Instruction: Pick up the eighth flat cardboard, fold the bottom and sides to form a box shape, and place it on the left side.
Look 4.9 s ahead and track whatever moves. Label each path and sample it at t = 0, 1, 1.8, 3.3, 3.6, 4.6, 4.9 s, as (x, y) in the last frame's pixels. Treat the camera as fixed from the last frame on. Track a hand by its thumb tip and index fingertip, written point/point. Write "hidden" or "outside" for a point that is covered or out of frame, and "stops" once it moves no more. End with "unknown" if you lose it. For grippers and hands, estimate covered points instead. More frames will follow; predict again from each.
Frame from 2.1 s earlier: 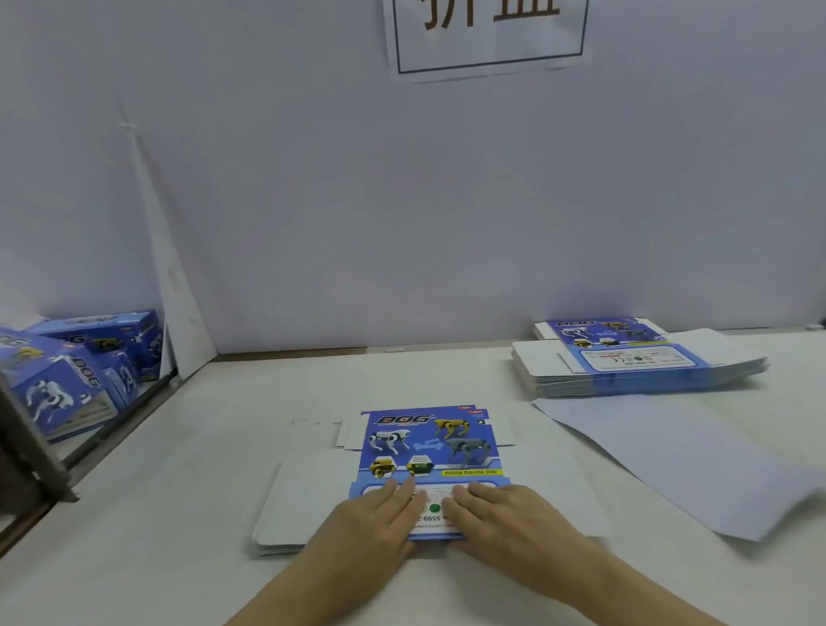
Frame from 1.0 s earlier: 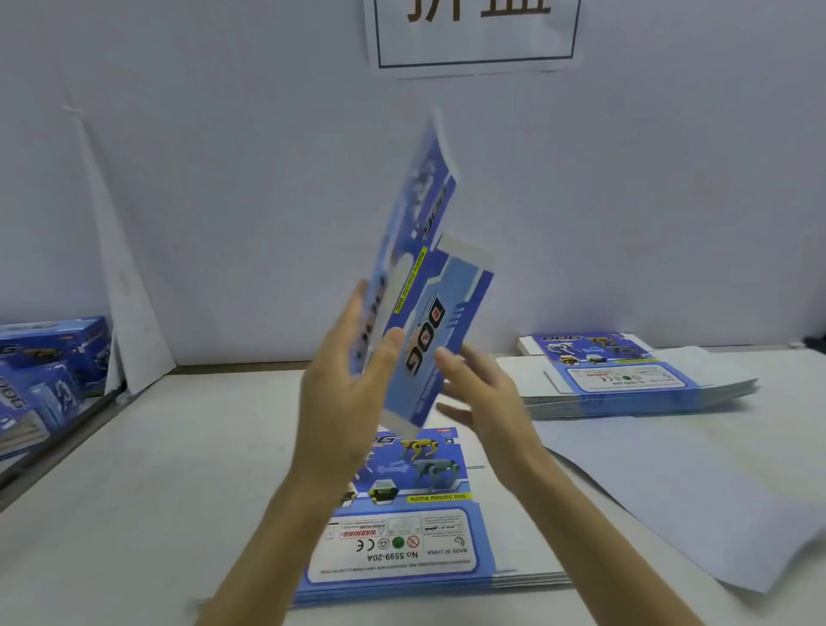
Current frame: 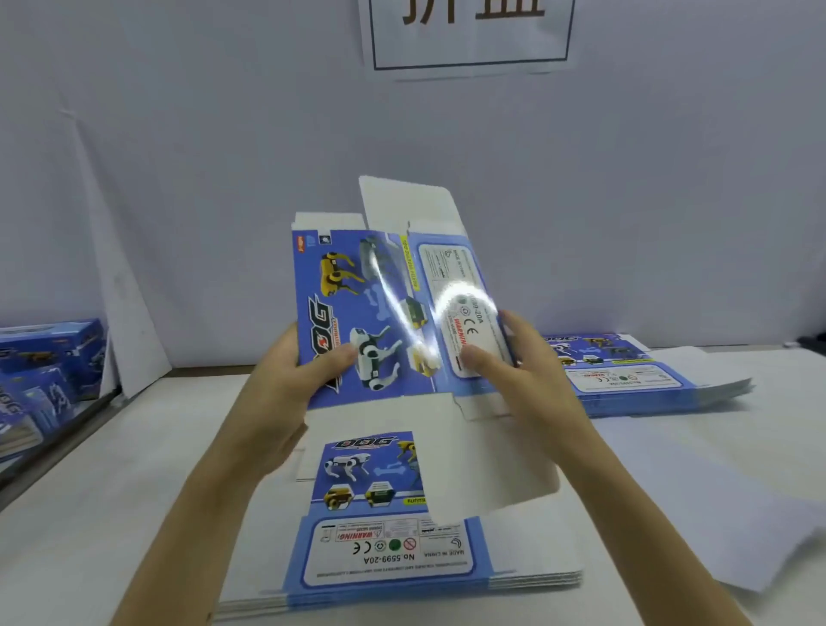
blue robot dog cardboard box: (398, 316) (423, 264) (368, 332) (420, 349) (424, 351) (432, 332) (424, 329)
left hand: (357, 350)/(353, 324) (452, 392)/(450, 369) (338, 325)/(416, 321) (359, 354)/(355, 343) (358, 350)/(352, 338) (394, 352)/(336, 295) (403, 401)/(348, 298)
right hand: (457, 347)/(474, 307) (434, 354)/(499, 292) (450, 384)/(421, 310) (472, 335)/(469, 353) (471, 333)/(469, 345) (474, 333)/(475, 334) (553, 286)/(466, 299)

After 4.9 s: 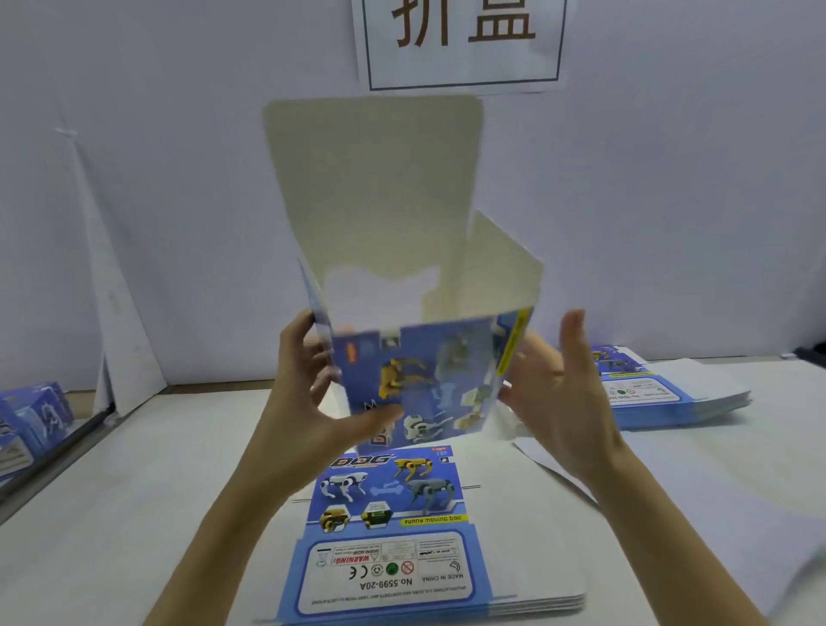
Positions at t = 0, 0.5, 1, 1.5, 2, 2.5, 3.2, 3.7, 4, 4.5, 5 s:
blue robot dog cardboard box: (419, 348) (441, 366) (436, 367) (442, 368) (417, 382) (407, 395) (435, 361) (409, 350) (401, 352) (378, 357) (378, 375)
left hand: (398, 422)/(344, 317) (422, 457)/(392, 342) (405, 449)/(381, 349) (376, 360)/(399, 356) (378, 374)/(389, 361) (345, 384)/(346, 424) (344, 331)/(343, 305) (430, 429)/(341, 275) (422, 434)/(341, 272) (409, 448)/(349, 273) (432, 462)/(387, 300)
right hand: (548, 305)/(461, 318) (502, 350)/(477, 359) (497, 365)/(483, 384) (511, 375)/(514, 409) (487, 376)/(506, 419) (469, 371)/(498, 404) (496, 372)/(491, 366) (482, 340)/(488, 387) (532, 326)/(529, 330) (524, 327)/(514, 326) (567, 293)/(529, 298)

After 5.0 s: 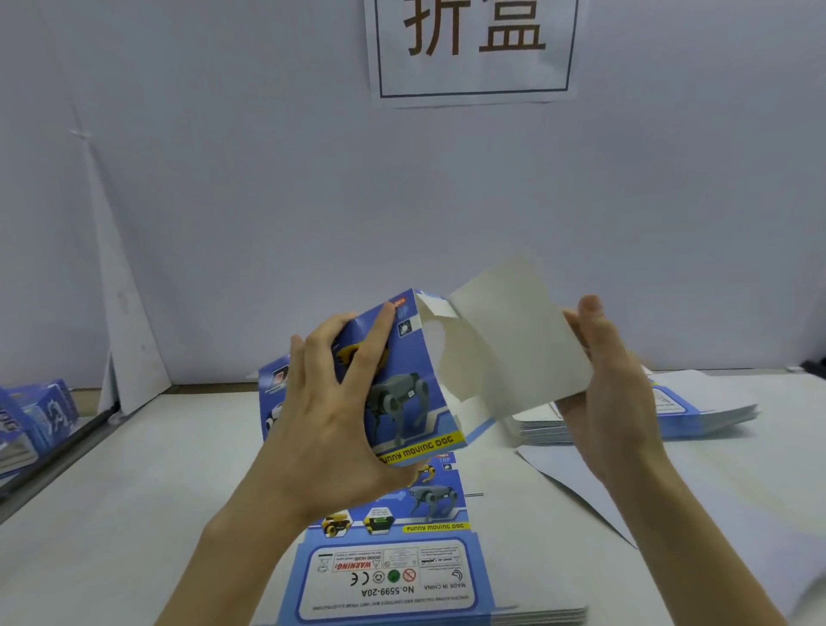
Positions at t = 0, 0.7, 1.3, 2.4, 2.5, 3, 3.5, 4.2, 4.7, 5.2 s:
blue robot dog cardboard box: (385, 381) (396, 391) (377, 391) (373, 401) (369, 403) (382, 406) (373, 415) (363, 405) (359, 384) (359, 374)
left hand: (437, 469)/(395, 306) (438, 476)/(400, 318) (449, 462)/(403, 316) (459, 456)/(409, 311) (455, 460)/(408, 316) (485, 461)/(413, 314) (479, 466)/(426, 323) (465, 446)/(404, 305) (448, 413)/(385, 286) (439, 429)/(384, 291)
right hand: (576, 303)/(538, 307) (535, 332)/(499, 334) (531, 328)/(500, 339) (421, 412)/(452, 293) (416, 414)/(448, 296) (460, 412)/(457, 296) (434, 419)/(446, 293) (427, 409)/(428, 302) (425, 403)/(436, 311) (415, 408)/(429, 302)

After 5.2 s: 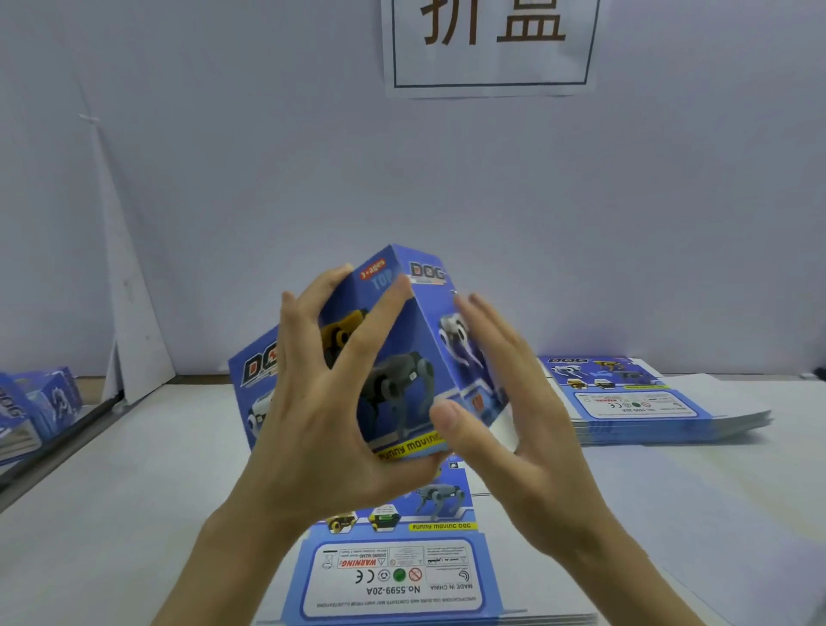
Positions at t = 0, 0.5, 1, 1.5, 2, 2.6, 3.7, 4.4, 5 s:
blue robot dog cardboard box: (374, 368) (471, 322) (401, 363) (444, 490) (448, 493) (434, 458) (449, 459) (431, 440) (436, 434)
left hand: (456, 427)/(401, 283) (415, 341)/(352, 310) (387, 381)/(364, 341) (388, 358)/(388, 351) (392, 385)/(397, 382) (360, 372)/(380, 357) (399, 466)/(393, 388) (422, 458)/(419, 442) (415, 468)/(414, 447)
right hand: (433, 405)/(448, 296) (461, 375)/(576, 272) (499, 374)/(555, 290) (512, 356)/(494, 324) (536, 383)/(501, 344) (526, 378)/(482, 362) (491, 405)/(486, 371) (437, 476)/(472, 414) (440, 483)/(472, 415)

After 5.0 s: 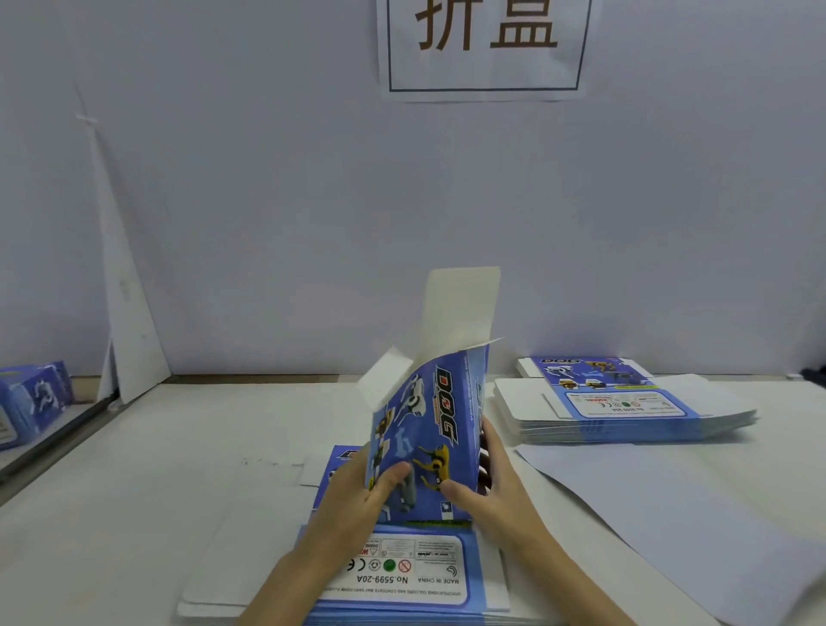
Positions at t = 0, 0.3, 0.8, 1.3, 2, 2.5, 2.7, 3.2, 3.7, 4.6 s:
blue robot dog cardboard box: (429, 432) (430, 412) (406, 374) (407, 387) (404, 376) (404, 385) (403, 387) (402, 388) (403, 364) (427, 360)
left hand: (407, 466)/(407, 445) (425, 443)/(358, 364) (399, 450)/(353, 313) (395, 470)/(357, 306) (407, 467)/(375, 307) (417, 470)/(387, 323) (415, 472)/(381, 322) (425, 466)/(390, 324) (425, 378)/(316, 295) (392, 369)/(398, 391)
right hand: (432, 480)/(464, 413) (426, 462)/(474, 401) (607, 325)/(541, 310) (518, 361)/(492, 363) (568, 326)/(583, 284) (594, 313)/(555, 306) (560, 332)/(536, 327) (576, 327)/(550, 319) (444, 436)/(443, 347) (464, 407)/(470, 334)

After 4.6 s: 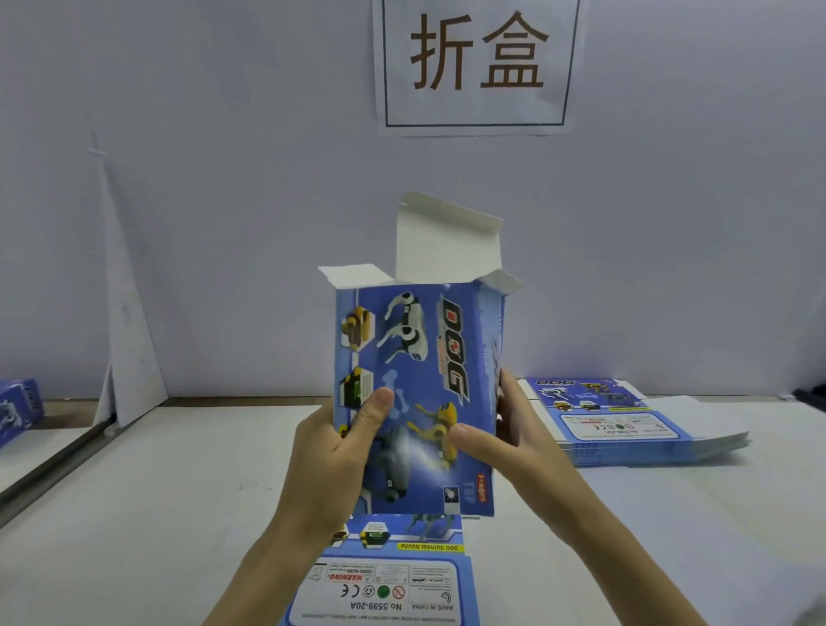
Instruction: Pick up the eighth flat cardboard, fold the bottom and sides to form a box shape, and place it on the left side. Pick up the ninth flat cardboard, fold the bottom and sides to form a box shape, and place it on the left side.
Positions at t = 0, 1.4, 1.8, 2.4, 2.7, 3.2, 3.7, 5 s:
blue robot dog cardboard box: (416, 394) (430, 397) (328, 383) outside outside outside hidden hidden
blue robot dog cardboard box: (383, 550) (383, 550) (383, 550) (383, 550) (388, 545) (386, 469) (422, 360) (417, 370)
left hand: (386, 397)/(392, 417) (392, 429)/(383, 356) (301, 390)/(321, 396) (313, 424)/(316, 401) (383, 619)/(402, 527) (340, 489)/(344, 472) (335, 359)/(316, 303) (390, 405)/(358, 337)
right hand: (455, 434)/(462, 361) (459, 438)/(459, 388) (409, 479)/(401, 439) (375, 595)/(364, 536) outside/(372, 549) (469, 397)/(477, 349) (496, 385)/(505, 339) (477, 401)/(508, 349)

